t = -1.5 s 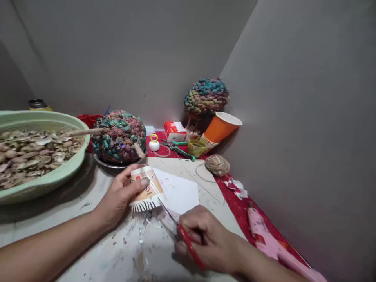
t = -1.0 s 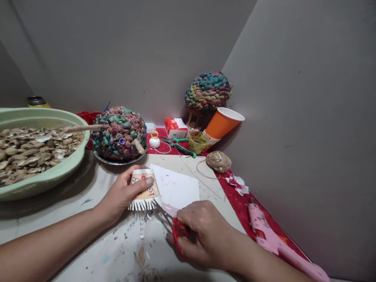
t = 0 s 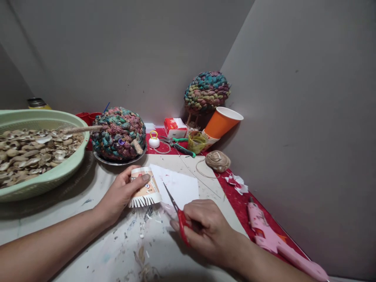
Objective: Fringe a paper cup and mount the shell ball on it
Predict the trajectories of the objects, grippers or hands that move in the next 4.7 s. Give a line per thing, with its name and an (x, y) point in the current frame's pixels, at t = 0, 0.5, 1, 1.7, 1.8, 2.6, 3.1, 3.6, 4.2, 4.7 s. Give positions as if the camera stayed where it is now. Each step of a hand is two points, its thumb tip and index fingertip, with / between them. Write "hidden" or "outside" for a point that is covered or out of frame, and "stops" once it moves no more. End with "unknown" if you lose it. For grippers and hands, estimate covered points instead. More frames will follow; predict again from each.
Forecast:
small printed paper cup: (145, 188) (147, 184) (146, 180) (150, 178) (149, 176) (148, 165) (152, 175) stops
red-handled scissors: (179, 214) (184, 216) (179, 222) (175, 213) (173, 206) (171, 192) (175, 205) stops
left hand: (153, 175)/(149, 176) (147, 174)/(139, 159) (142, 172)/(143, 157) (148, 172)/(147, 160) (150, 168)/(147, 158) (149, 156)/(148, 148) (152, 166)/(146, 154) (153, 167)/(150, 160) stops
right hand: (176, 220)/(196, 236) (175, 231)/(205, 235) (173, 247)/(199, 237) (164, 233)/(190, 229) (164, 228)/(189, 224) (160, 207)/(182, 207) (168, 226)/(189, 220) (169, 229)/(189, 222) (169, 226)/(191, 220) (169, 222)/(190, 221)

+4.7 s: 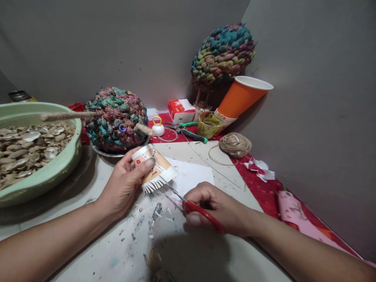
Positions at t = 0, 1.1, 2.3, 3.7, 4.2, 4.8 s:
right hand: (182, 229)/(207, 221) (185, 220)/(212, 219) (183, 235)/(212, 219) (187, 231)/(211, 222) (186, 228)/(211, 221) (185, 232)/(212, 219)

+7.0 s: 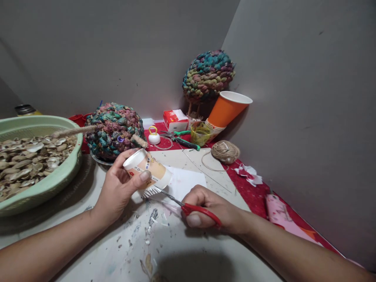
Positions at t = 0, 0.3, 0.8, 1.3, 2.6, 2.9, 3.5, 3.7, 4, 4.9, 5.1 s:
red-handled scissors: (186, 207) (187, 206) (187, 207) (188, 207) (189, 210) (194, 211) (191, 212) stops
left hand: (148, 171)/(140, 155) (150, 175)/(139, 154) (149, 172)/(140, 154) (149, 173)/(142, 154) (149, 172)/(142, 156) (145, 168)/(141, 156) (140, 164)/(132, 151) (142, 167)/(132, 150) (143, 169)/(134, 153) (147, 174)/(136, 154) (147, 174)/(137, 155)
right hand: (188, 226)/(210, 223) (189, 225)/(209, 222) (189, 225)/(209, 222) (191, 222)/(207, 228) (192, 227)/(210, 231) (201, 235)/(215, 228) (200, 241)/(212, 229) (198, 238)/(210, 227) (197, 239)/(212, 226) stops

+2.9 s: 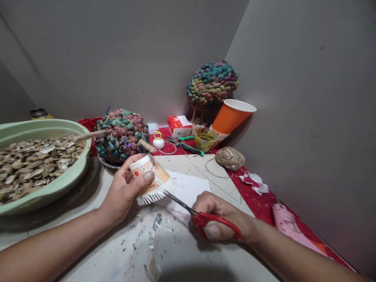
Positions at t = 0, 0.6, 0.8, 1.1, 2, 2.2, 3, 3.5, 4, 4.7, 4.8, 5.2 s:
small printed paper cup: (152, 179) (149, 174) (151, 175) (151, 177) (154, 180) (153, 179) (152, 182) (152, 189) (153, 191) stops
red-handled scissors: (200, 216) (196, 217) (196, 214) (196, 214) (196, 215) (196, 215) (210, 223) (192, 220) (188, 219) (187, 222) (186, 221) (183, 221)
left hand: (152, 172)/(148, 160) (148, 167)/(140, 155) (149, 171)/(139, 154) (150, 173)/(141, 157) (154, 177)/(143, 158) (154, 178)/(144, 159) (154, 172)/(149, 163) (163, 179)/(158, 179) (166, 183)/(160, 182) stops
right hand: (207, 240)/(221, 235) (207, 246)/(217, 236) (205, 242)/(215, 233) (203, 244)/(218, 232) (205, 241)/(220, 232) (204, 242)/(220, 233) (207, 251)/(239, 232) (203, 226)/(211, 226) (201, 226)/(208, 226) (200, 230)/(208, 232) (199, 231)/(208, 233) (194, 228)/(200, 227)

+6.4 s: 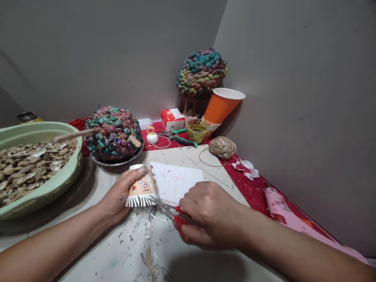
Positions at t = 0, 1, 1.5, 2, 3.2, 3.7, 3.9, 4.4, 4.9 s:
small printed paper cup: (142, 186) (140, 183) (135, 182) (138, 180) (139, 180) (139, 180) (143, 182) (143, 182) (148, 172)
red-handled scissors: (176, 215) (177, 211) (186, 218) (186, 212) (186, 209) (185, 208) (187, 209) (186, 208) (180, 205)
left hand: (149, 168)/(154, 173) (143, 164)/(148, 168) (132, 161)/(132, 157) (131, 164)/(129, 156) (133, 164)/(131, 157) (133, 164)/(131, 156) (135, 168)/(134, 160) (136, 167)/(134, 158) (146, 166)/(146, 165)
right hand: (184, 218)/(191, 218) (183, 224)/(201, 227) (188, 252)/(210, 228) (187, 244)/(208, 221) (184, 238)/(208, 218) (185, 238)/(210, 218) (188, 237)/(209, 219) (185, 237)/(209, 217) (173, 236)/(201, 215)

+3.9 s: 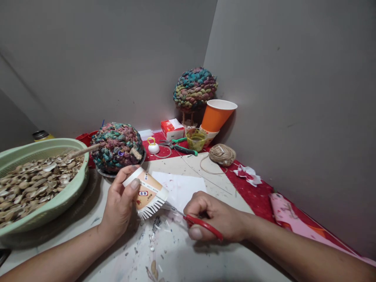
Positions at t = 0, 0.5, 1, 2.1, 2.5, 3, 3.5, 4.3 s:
small printed paper cup: (146, 193) (146, 192) (150, 182) stops
left hand: (138, 179)/(137, 171) (139, 178)/(137, 169) (148, 177)/(149, 176) (145, 176)/(144, 168) (146, 176)/(145, 168) (145, 176)/(145, 170) (145, 177)/(145, 170) (145, 181)/(143, 163)
right hand: (189, 245)/(211, 228) (186, 245)/(211, 226) (176, 245)/(204, 225) (181, 238)/(206, 225) (181, 235)/(205, 226) (178, 236)/(206, 224) (179, 241)/(207, 226) (191, 236)/(210, 233)

